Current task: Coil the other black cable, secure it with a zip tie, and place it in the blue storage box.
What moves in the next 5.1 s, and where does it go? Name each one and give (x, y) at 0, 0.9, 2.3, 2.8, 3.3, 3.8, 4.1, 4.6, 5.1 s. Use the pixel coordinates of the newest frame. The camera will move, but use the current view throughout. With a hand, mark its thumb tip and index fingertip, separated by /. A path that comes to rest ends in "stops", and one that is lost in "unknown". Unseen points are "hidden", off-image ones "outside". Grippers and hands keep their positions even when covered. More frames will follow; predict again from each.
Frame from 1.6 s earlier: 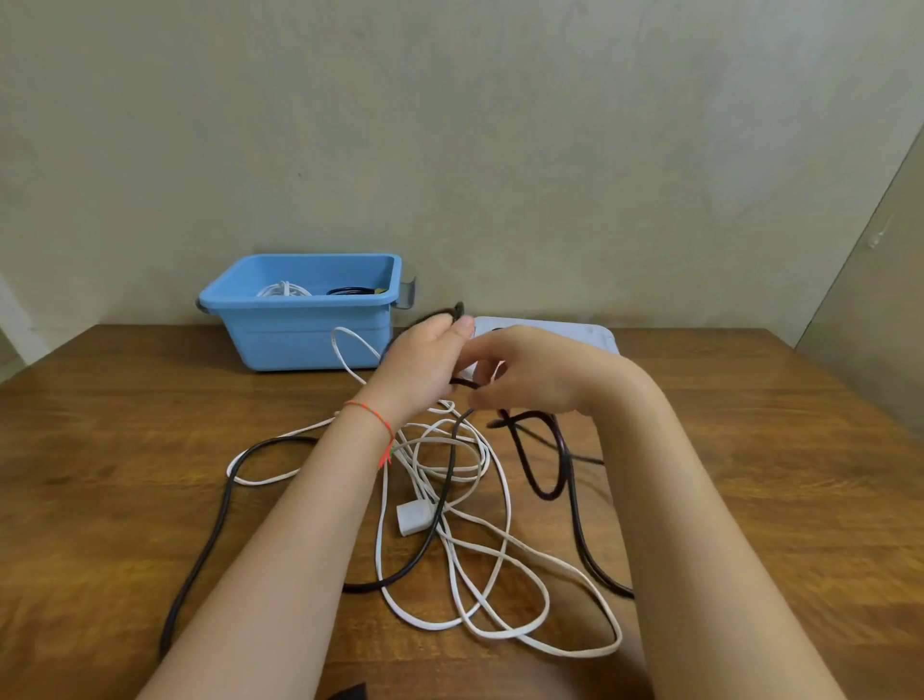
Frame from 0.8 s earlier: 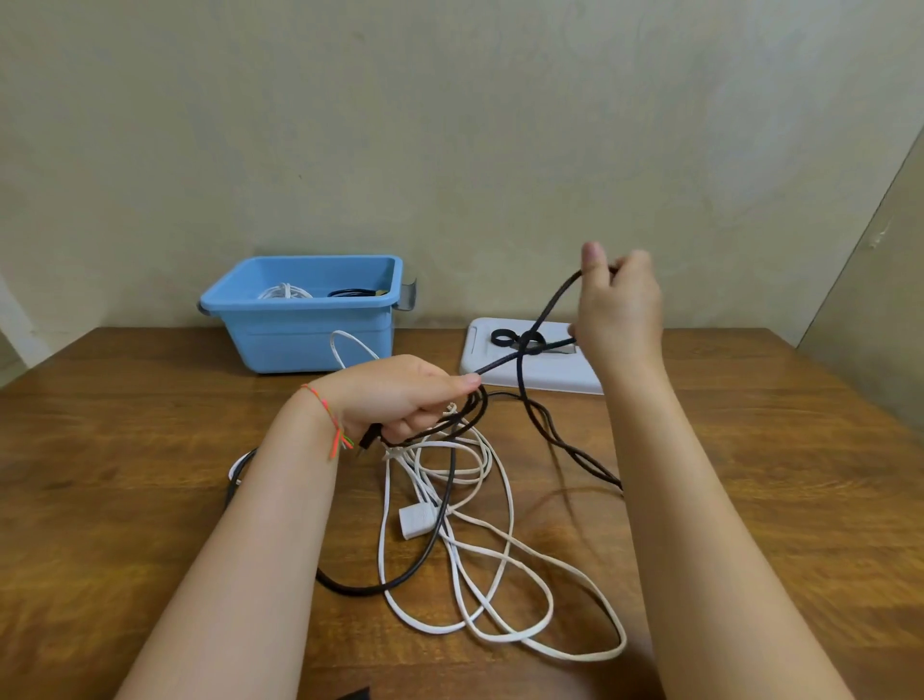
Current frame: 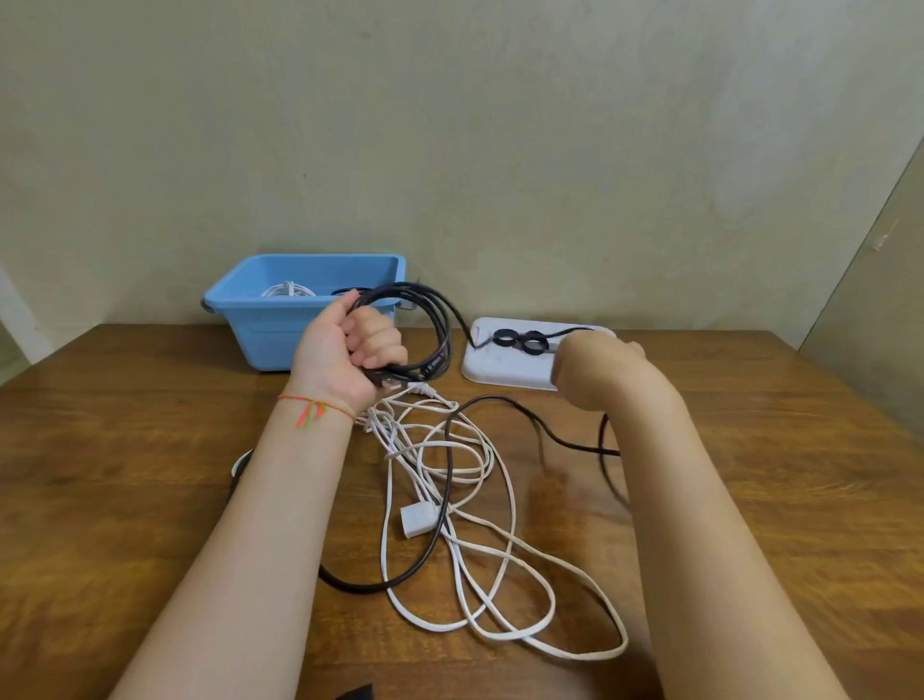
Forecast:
black cable: (407, 335) (395, 332) (475, 391) (468, 359) (480, 369) (472, 355) (407, 347) (422, 337) (453, 337)
left hand: (371, 293)/(352, 330) (361, 282)/(365, 316) (498, 362)/(465, 393) (441, 289)/(430, 336) (462, 315)/(501, 344) (432, 301)/(425, 328) (352, 322)/(355, 335) (380, 280)/(397, 305) (414, 287)/(405, 314)
right hand: (572, 384)/(562, 391) (499, 377)/(504, 390) (517, 334)/(516, 353) (491, 300)/(505, 322) (486, 286)/(521, 343) (481, 329)/(495, 365) (539, 375)/(550, 385) (494, 363)/(515, 400) (474, 370)/(478, 350)

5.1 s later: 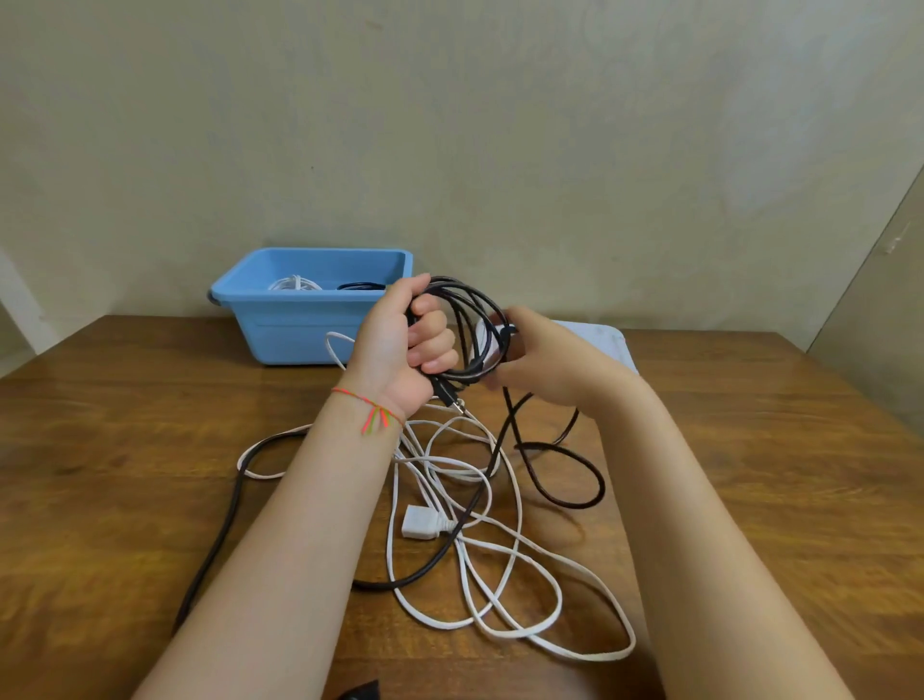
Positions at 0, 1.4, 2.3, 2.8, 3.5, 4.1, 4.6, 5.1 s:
black cable: (462, 333) (438, 355) (440, 342) (435, 360) (471, 345) (461, 341) (479, 361) (469, 353)
left hand: (424, 283)/(414, 310) (458, 320)/(440, 341) (405, 289)/(385, 329) (432, 319)/(413, 335) (475, 303)/(463, 327) (424, 282)/(413, 341) (457, 301)/(483, 339) (476, 295)/(469, 327)
right hand: (483, 367)/(486, 347) (557, 366)/(527, 334) (538, 351)/(539, 347) (523, 322)/(519, 350) (481, 316)/(478, 328) (474, 347)/(478, 319) (508, 335)/(490, 327) (511, 354)/(490, 353)

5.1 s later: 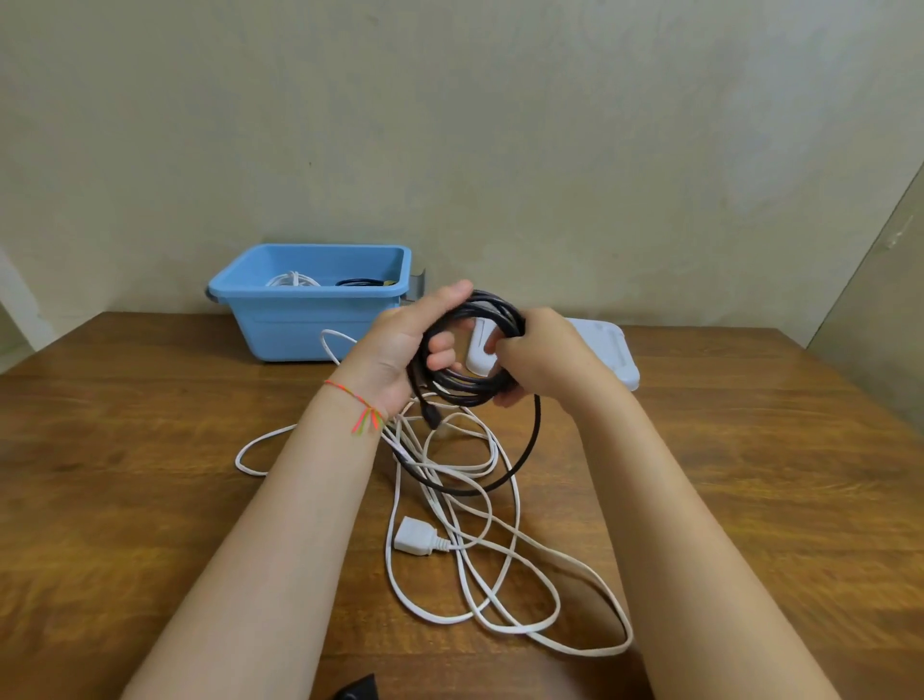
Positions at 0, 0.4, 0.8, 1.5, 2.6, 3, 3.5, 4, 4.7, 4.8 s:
black cable: (466, 349) (471, 341) (480, 316) (487, 364) (428, 308) (401, 314) (339, 325) (441, 431) (355, 367) (364, 335)
left hand: (473, 290)/(467, 323) (465, 297)/(458, 283) (489, 301)/(473, 322) (482, 291)/(470, 336) (473, 307)/(457, 337) (457, 337)/(437, 343) (412, 314)/(389, 354) (495, 399)/(457, 441) (340, 283)/(349, 338) (405, 295)/(407, 342)
right hand: (509, 350)/(488, 349) (500, 358)/(494, 373) (491, 330)/(483, 351) (496, 325)/(482, 332) (464, 353)/(479, 378) (474, 355)/(487, 353) (470, 400)/(485, 420) (596, 273)/(576, 307) (529, 451)/(532, 455) (501, 428)/(505, 430)

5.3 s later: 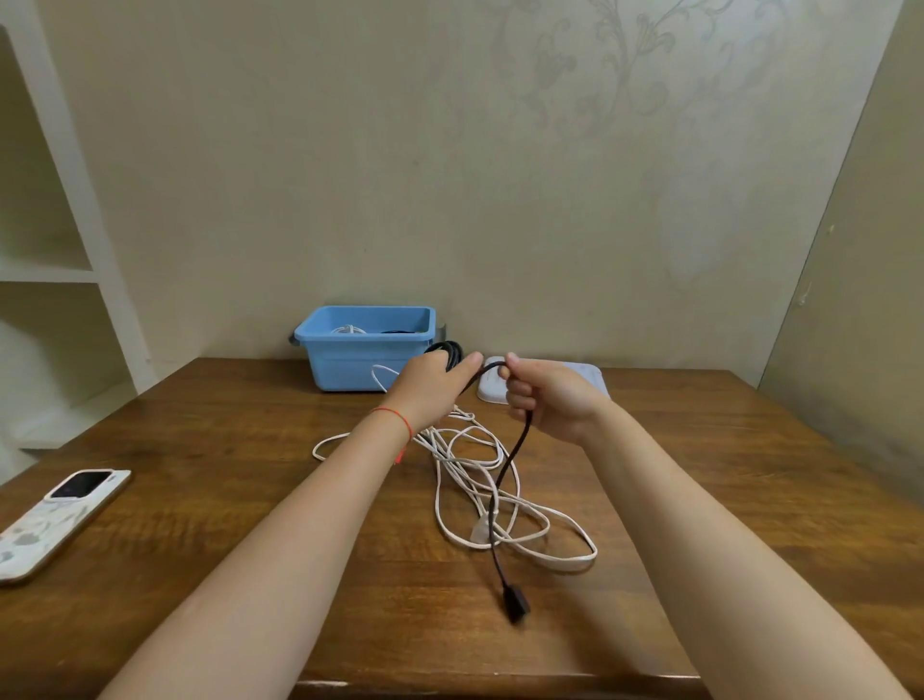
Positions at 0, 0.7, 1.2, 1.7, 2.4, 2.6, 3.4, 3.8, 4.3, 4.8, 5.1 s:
black cable: (446, 367) (442, 417) (457, 434) (438, 390) (484, 445) (502, 439) (535, 421) (532, 421) (517, 436) (512, 466) (507, 466)
black velcro cable tie: (534, 373) (534, 373) (534, 373) (534, 373) (534, 373) (534, 373) (534, 373) (528, 377) (532, 376) (507, 430) (508, 434)
left hand: (486, 355)/(456, 387) (468, 403)/(455, 404) (491, 399)/(471, 411) (424, 336)/(425, 359) (472, 348)/(491, 420) (487, 363)/(498, 412) (526, 395)/(527, 398) (522, 396)/(525, 401) (512, 410)/(514, 413) (497, 428)/(506, 430) (490, 418)/(506, 427)
right hand: (499, 355)/(503, 378) (515, 379)/(505, 382) (571, 351)/(561, 350) (506, 463)/(508, 469) (460, 388)/(465, 389) (486, 374)/(495, 396) (563, 384)/(566, 398) (538, 369)/(533, 372) (537, 369)/(537, 371) (516, 421)/(510, 417) (522, 423)/(512, 420)

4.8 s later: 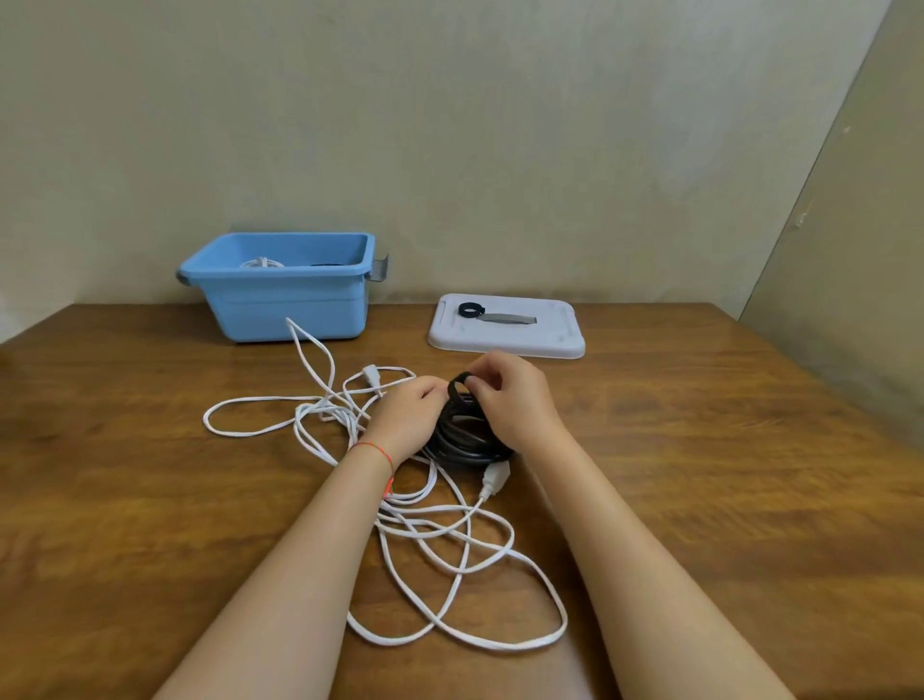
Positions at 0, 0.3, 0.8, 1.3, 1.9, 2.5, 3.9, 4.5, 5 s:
black cable: (469, 430) (464, 431) (464, 431) (467, 434) (473, 436) (458, 410) (442, 374) (465, 408) (451, 403)
black velcro cable tie: (462, 387) (463, 392) (480, 379) (489, 369) (471, 394) (500, 439) (515, 451) (518, 440) (516, 415)
left hand: (450, 384)/(462, 385) (441, 373)/(461, 382) (456, 391)/(455, 385) (465, 415)/(466, 402) (454, 406)/(440, 408) (465, 389)/(464, 400) (424, 323)/(411, 356) (482, 337)/(468, 424) (466, 346)/(461, 384)
right hand: (473, 375)/(465, 371) (480, 378)/(468, 375) (514, 362)/(515, 358) (501, 361)/(510, 356) (491, 382)/(476, 375) (481, 377)/(474, 375) (455, 367)/(455, 392) (476, 347)/(476, 367) (515, 353)/(496, 362)

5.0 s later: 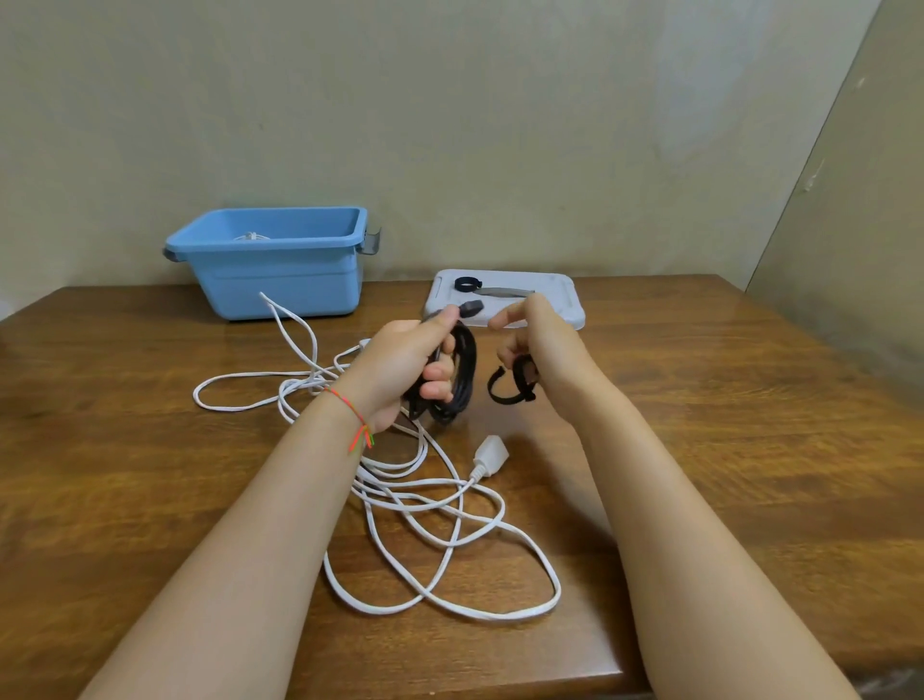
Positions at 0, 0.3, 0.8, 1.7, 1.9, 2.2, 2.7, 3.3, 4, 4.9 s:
black cable: (443, 371) (430, 370) (433, 354) (436, 376) (440, 378) (443, 378) (444, 386) (437, 381) (446, 383) (455, 390)
black velcro cable tie: (511, 382) (482, 362) (508, 401) hidden hidden hidden (472, 347) (475, 345) (478, 323) (446, 313)
left hand: (458, 310)/(454, 350) (425, 329)/(444, 349) (405, 315)/(439, 325) (431, 328)/(441, 346) (440, 326)/(442, 336) (459, 326)/(453, 328) (459, 332)/(458, 328) (447, 337)/(449, 319) (451, 335)/(461, 322) (454, 328)/(452, 328)
right hand: (509, 318)/(490, 328) (486, 343)/(473, 327) (469, 343)/(455, 325) (457, 335)/(460, 326) (456, 351)/(471, 335) (455, 344)/(478, 331) (461, 340)/(482, 335) (458, 351)/(455, 313) (468, 325)/(474, 325) (472, 310)/(474, 314)

